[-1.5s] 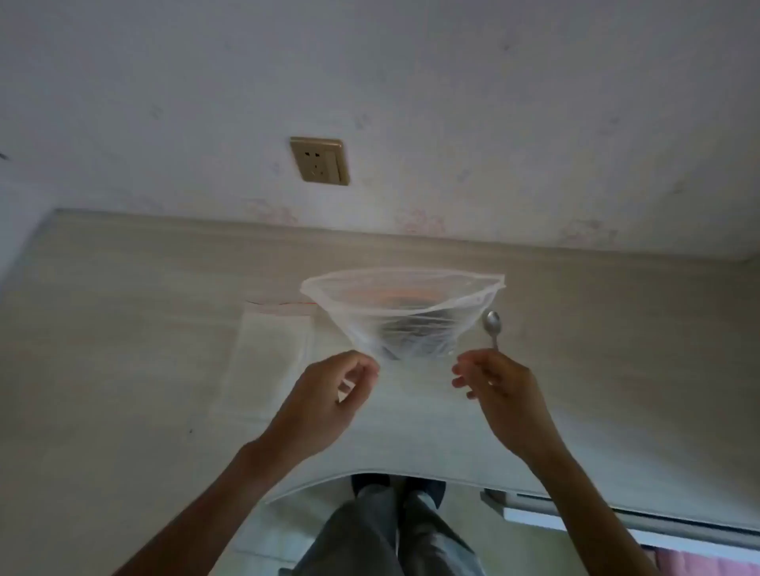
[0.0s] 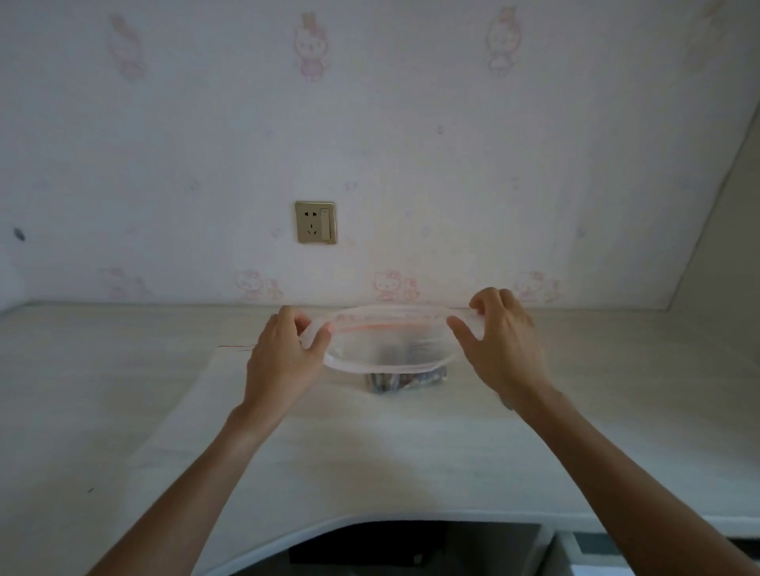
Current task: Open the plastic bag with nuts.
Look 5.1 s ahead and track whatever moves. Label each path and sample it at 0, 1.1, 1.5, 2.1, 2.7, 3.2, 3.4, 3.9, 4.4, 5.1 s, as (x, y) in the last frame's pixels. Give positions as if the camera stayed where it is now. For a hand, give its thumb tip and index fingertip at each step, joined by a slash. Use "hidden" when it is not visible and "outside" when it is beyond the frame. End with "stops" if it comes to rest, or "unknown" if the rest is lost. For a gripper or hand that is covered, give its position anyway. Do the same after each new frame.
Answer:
large translucent plastic bag of nuts: (398, 347) (400, 342) (404, 352) (402, 354) (407, 343) (400, 348) (397, 353) (398, 376) stops
left hand: (328, 324)/(307, 328) (346, 309)/(353, 318) (345, 325)/(349, 327) (350, 320)/(339, 346) (352, 345)/(361, 336) (337, 326)/(343, 340) (344, 318)/(362, 328) (347, 360)/(358, 348) (341, 341)/(328, 370) (366, 388)/(372, 376)
right hand: (455, 321)/(475, 312) (452, 312)/(464, 324) (468, 317)/(464, 325) (457, 306)/(472, 353) (457, 346)/(450, 337) (461, 352)/(455, 327) (445, 345)/(432, 337) (454, 354)/(434, 353) (460, 342)/(468, 371) (447, 377)/(436, 372)

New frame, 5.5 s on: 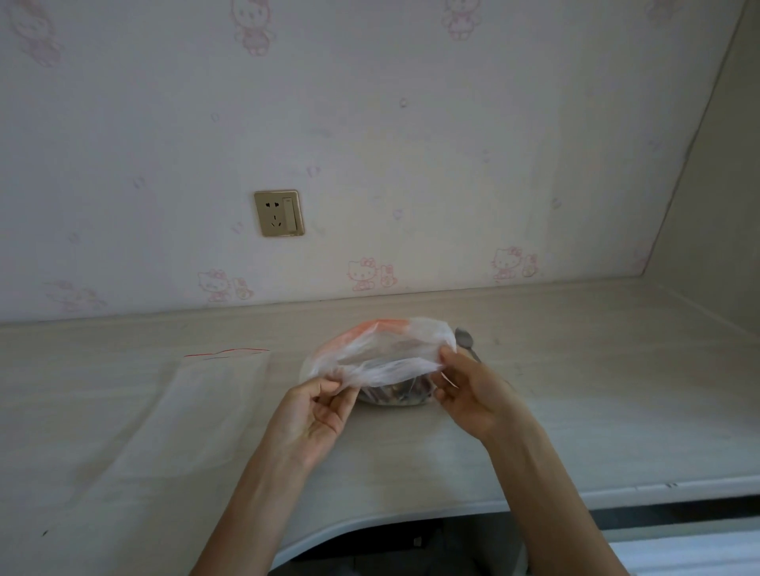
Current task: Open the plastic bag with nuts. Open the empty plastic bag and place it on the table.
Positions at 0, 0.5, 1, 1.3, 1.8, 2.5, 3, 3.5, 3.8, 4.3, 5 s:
large translucent plastic bag of nuts: (382, 362) (379, 372) (371, 367) (373, 370) (375, 372) (379, 384) (371, 370) (369, 344) (368, 343) (375, 346) (375, 346)
small clear zip bag with red seal: (195, 413) (195, 413) (195, 413) (195, 413) (195, 413) (195, 413) (195, 413) (195, 413) (195, 413) (202, 419) (182, 403)
left hand: (344, 390)/(345, 371) (347, 410)/(359, 380) (329, 352)/(327, 373) (325, 338)/(336, 352) (329, 343)/(329, 359) (368, 380)/(344, 384) unknown
right hand: (438, 353)/(434, 349) (423, 376)/(421, 360) (398, 350)/(416, 330) (417, 336)/(410, 361) (418, 339)/(422, 354) (400, 378)/(416, 380) (401, 382)/(405, 355) (392, 354)/(414, 342) (392, 331)/(392, 321) (355, 417)/(353, 398) (351, 405)/(348, 390)

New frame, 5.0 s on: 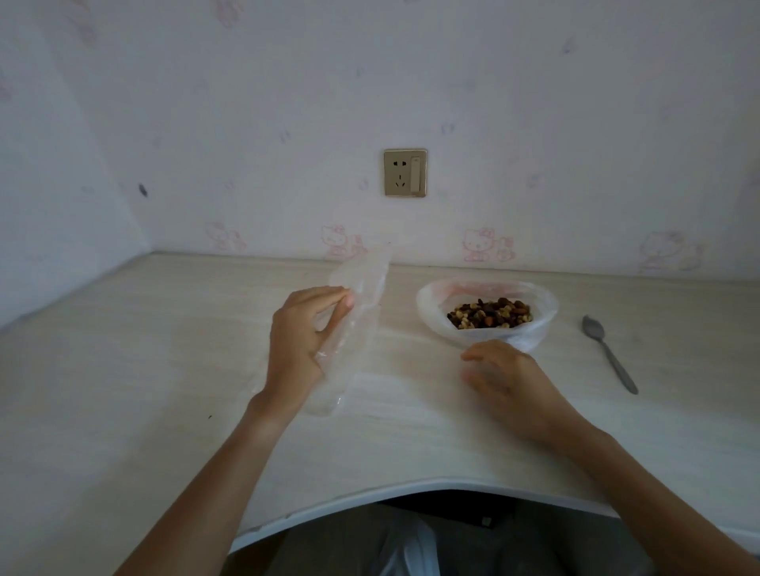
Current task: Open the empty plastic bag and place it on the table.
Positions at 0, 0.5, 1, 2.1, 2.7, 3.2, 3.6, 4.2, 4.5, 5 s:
small clear zip bag with red seal: (349, 331) (611, 345) (632, 340) (616, 289) (635, 288) (605, 290) (596, 298) (563, 305) (598, 305) (576, 317)
left hand: (352, 300)/(355, 291) (489, 281)/(469, 290) (491, 285)/(474, 294) (473, 278)/(483, 276) (485, 294)/(502, 290) (487, 309)/(473, 314) (482, 304)/(480, 304) (475, 330)/(472, 319) (478, 326)/(486, 321) (475, 316)/(478, 321)
right hand: (465, 371)/(462, 357) (543, 307)/(523, 301) (521, 312)/(520, 288) (565, 288)/(555, 296) (576, 300)/(548, 291) (534, 331)/(551, 325) (530, 314)/(533, 311) (546, 332)/(545, 334) (553, 331)/(580, 322) (549, 327)/(525, 319)

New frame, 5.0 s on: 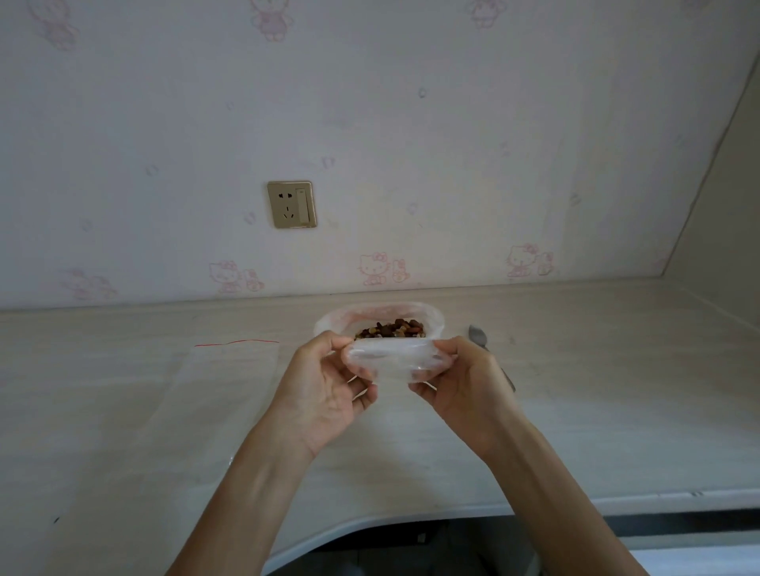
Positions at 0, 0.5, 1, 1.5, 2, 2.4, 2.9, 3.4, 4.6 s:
small clear zip bag with red seal: (397, 359) (392, 352) (393, 355) (397, 369) (393, 372) (393, 374) (409, 392) (397, 411) (402, 409)
left hand: (361, 346)/(364, 350) (380, 355)/(361, 371) (354, 367)/(349, 364) (367, 360)/(371, 361) (382, 382)/(375, 382) (357, 379)/(352, 360) (366, 382)/(382, 397) (390, 429)/(389, 384) (343, 362)/(344, 362)
right hand: (430, 346)/(410, 341) (411, 351)/(408, 348) (423, 364)/(424, 359) (425, 362)/(408, 361) (405, 375)/(394, 366) (425, 373)/(422, 377) (451, 387)/(440, 370) (421, 402)/(393, 402) (471, 348)/(473, 368)

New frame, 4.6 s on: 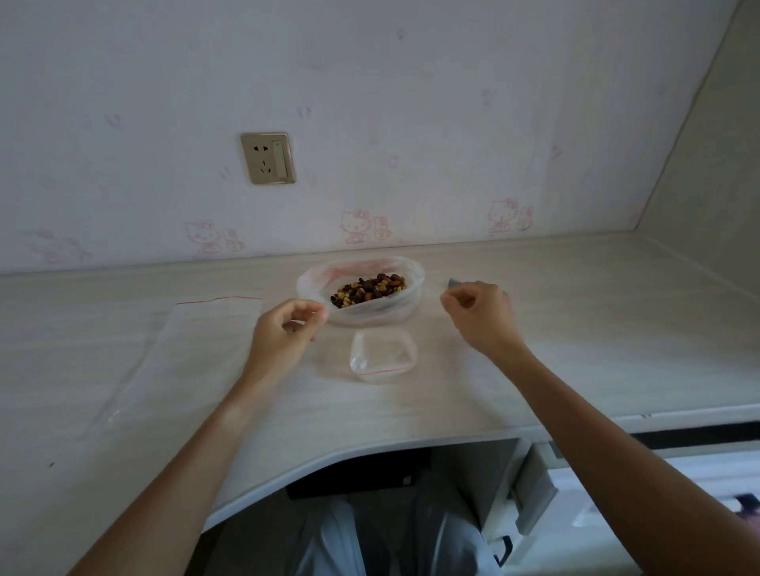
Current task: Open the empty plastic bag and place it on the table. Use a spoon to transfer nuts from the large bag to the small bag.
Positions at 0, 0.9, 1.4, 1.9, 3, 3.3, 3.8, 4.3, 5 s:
small metal spoon: (456, 285) (442, 262) (392, 261) (397, 256) (400, 267) (407, 269) (427, 324) (418, 301) (402, 268)
left hand: (325, 313)/(327, 313) (322, 272)/(320, 273) (316, 265)/(318, 265) (317, 264)/(321, 263) (335, 268)/(326, 255) (355, 307)/(349, 317) (361, 326)/(360, 337) (358, 323)/(354, 337) (332, 278)/(320, 301)
right hand: (449, 297)/(451, 316) (455, 273)/(453, 279) (399, 263)/(402, 270) (407, 228)/(410, 256) (422, 257)/(411, 273) (430, 256)/(420, 274) (442, 299)/(441, 328) (449, 273)/(441, 301) (421, 246)/(413, 269)

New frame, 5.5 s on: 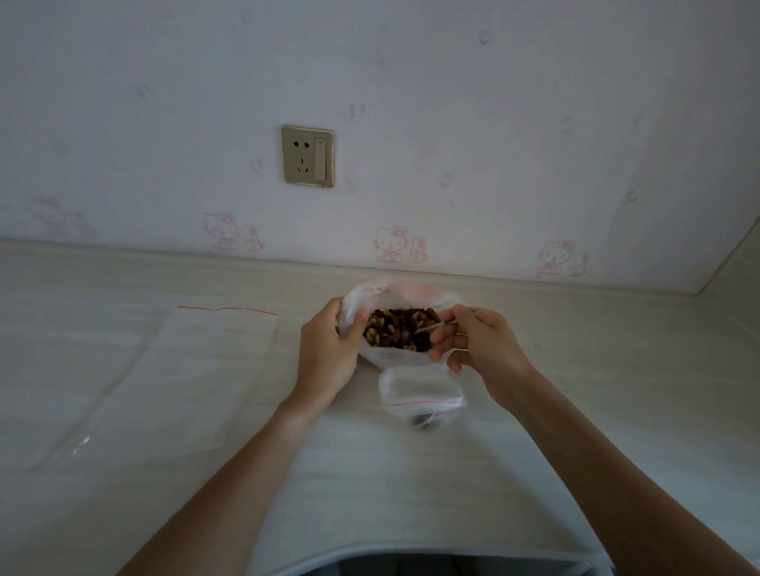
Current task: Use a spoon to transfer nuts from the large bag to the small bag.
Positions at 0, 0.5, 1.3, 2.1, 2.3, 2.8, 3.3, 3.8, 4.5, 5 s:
small metal spoon: (436, 325) (438, 323) (469, 350) (474, 389) (473, 371) (461, 350) (451, 326) (429, 326) (426, 328) (437, 317)
left hand: (363, 306)/(357, 321) (362, 303)/(366, 306) (380, 344)/(370, 360) (380, 374)/(388, 385) (378, 362)/(384, 370) (388, 335)/(383, 361) (352, 314)/(319, 321) (363, 318)/(360, 312) (360, 314)/(361, 307) (357, 310)/(352, 306)
right hand: (456, 309)/(437, 324) (469, 311)/(449, 321) (515, 326)/(493, 342) (498, 362)/(482, 392) (509, 338)/(487, 369) (503, 332)/(500, 347) (479, 298)/(460, 322) (456, 301)/(439, 320) (462, 314)/(442, 325) (471, 305)/(451, 316)

